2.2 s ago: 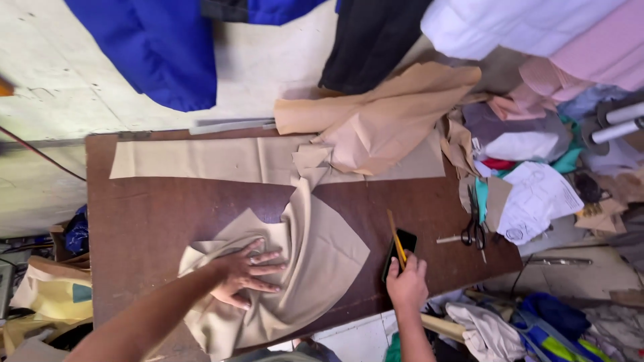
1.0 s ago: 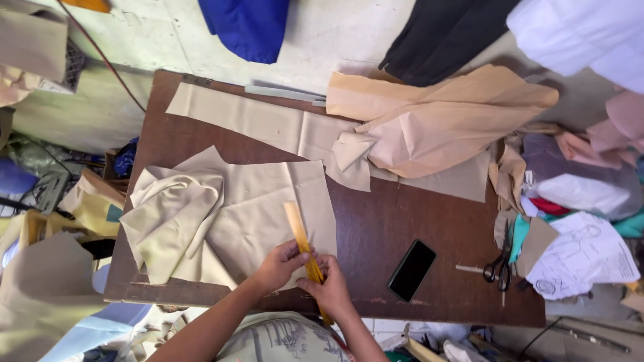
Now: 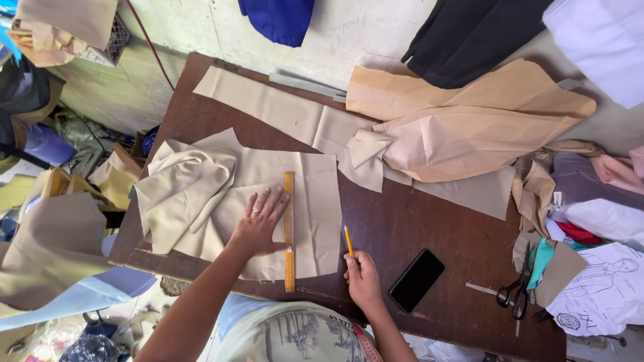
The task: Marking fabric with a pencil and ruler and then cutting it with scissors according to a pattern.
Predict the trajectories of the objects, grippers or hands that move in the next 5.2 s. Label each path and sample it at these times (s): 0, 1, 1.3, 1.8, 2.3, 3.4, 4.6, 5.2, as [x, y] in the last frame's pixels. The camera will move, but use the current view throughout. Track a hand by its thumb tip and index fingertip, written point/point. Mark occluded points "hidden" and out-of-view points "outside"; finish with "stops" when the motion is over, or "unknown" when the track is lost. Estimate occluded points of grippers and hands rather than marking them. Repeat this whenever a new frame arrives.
wooden ruler: [289, 232] [297, 228] [297, 228] [297, 227] [298, 228] [295, 278] [292, 275] [295, 241]
yellow pencil: [350, 246] [344, 235] [341, 234] [336, 232] [340, 229] [290, 217] [322, 254] [352, 240]
crumpled beige fabric: [240, 209] [240, 209] [240, 209] [239, 207] [237, 208] [238, 206] [234, 202] [228, 200]
left hand: [294, 250]/[287, 196] [298, 247]/[298, 198] [299, 250]/[298, 197] [299, 250]/[297, 198] [301, 248]/[297, 197] [285, 244]/[293, 206] [283, 244]/[288, 203] [291, 235]/[320, 200]
right hand: [351, 257]/[345, 260] [336, 243]/[347, 232] [331, 247]/[346, 240] [330, 245]/[338, 239] [336, 241]/[337, 244] [295, 235]/[283, 219] [324, 263]/[315, 251] [349, 252]/[354, 247]

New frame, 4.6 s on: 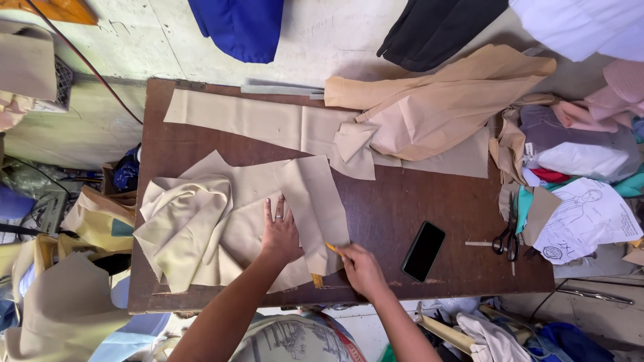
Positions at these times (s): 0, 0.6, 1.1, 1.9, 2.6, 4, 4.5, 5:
wooden ruler: [316, 279] [312, 247] [308, 238] [307, 231] [308, 231] [306, 204] stops
yellow pencil: [339, 252] [361, 231] [344, 218] [352, 247] [359, 271] [350, 197] stops
left hand: [300, 252]/[294, 212] [306, 242]/[325, 202] [308, 247]/[312, 211] [312, 250]/[303, 208] [313, 247]/[304, 205] [327, 224]/[313, 200] stops
right hand: [344, 260]/[332, 251] [361, 243]/[364, 236] [339, 226]/[343, 222] [337, 202]/[333, 198] [357, 273]/[350, 268] [357, 197]/[352, 186] stops

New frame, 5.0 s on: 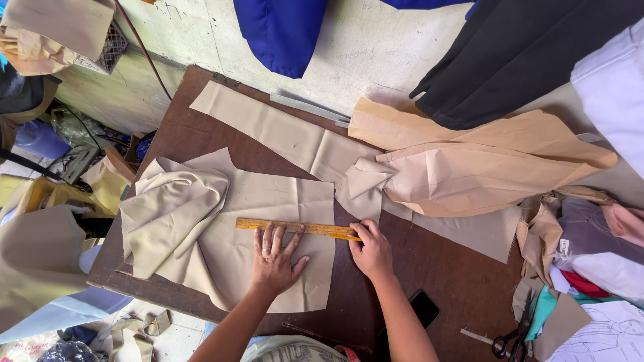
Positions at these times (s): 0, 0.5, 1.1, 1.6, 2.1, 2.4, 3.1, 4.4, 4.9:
wooden ruler: [296, 227] [293, 228] [292, 228] [294, 227] [295, 227] [296, 227] [296, 230] [297, 226] [302, 248]
yellow pencil: [345, 237] [313, 192] [308, 205] [304, 208] [304, 210] [321, 192] hidden [344, 190] [344, 260]
left hand: [309, 258]/[304, 227] [307, 263]/[309, 231] [306, 262]/[310, 233] [306, 262]/[303, 240] [303, 259]/[303, 240] [300, 261]/[302, 240] [298, 261]/[299, 243] [297, 259]/[303, 239] [283, 257]/[286, 239]
right hand: [350, 238]/[351, 227] [324, 199]/[324, 187] [310, 211]/[309, 207] [321, 205]/[309, 201] [320, 204]/[308, 207] [349, 186]/[331, 188] [311, 188]/[303, 199] [356, 190]/[347, 188] [356, 265]/[352, 251]

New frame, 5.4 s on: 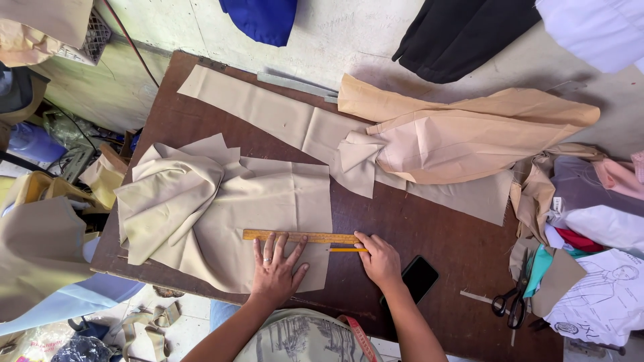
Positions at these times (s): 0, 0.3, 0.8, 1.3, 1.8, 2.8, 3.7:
wooden ruler: [303, 237] [303, 237] [303, 237] [303, 236] [304, 236] [304, 237] [304, 281]
yellow pencil: [347, 249] [347, 249] [348, 248] [355, 216] [335, 202] [346, 216] [337, 304]
left hand: [307, 266]/[305, 237] [308, 266]/[305, 237] [308, 268]/[305, 237] [309, 268]/[306, 236] [306, 269]/[309, 238] [300, 269]/[307, 238] [274, 276]/[273, 273]
right hand: [364, 249]/[357, 232] [363, 248]/[357, 232] [361, 247]/[357, 231] [376, 230]/[369, 222] [336, 202]/[330, 204] [357, 205]/[362, 207] [347, 294]/[349, 282]

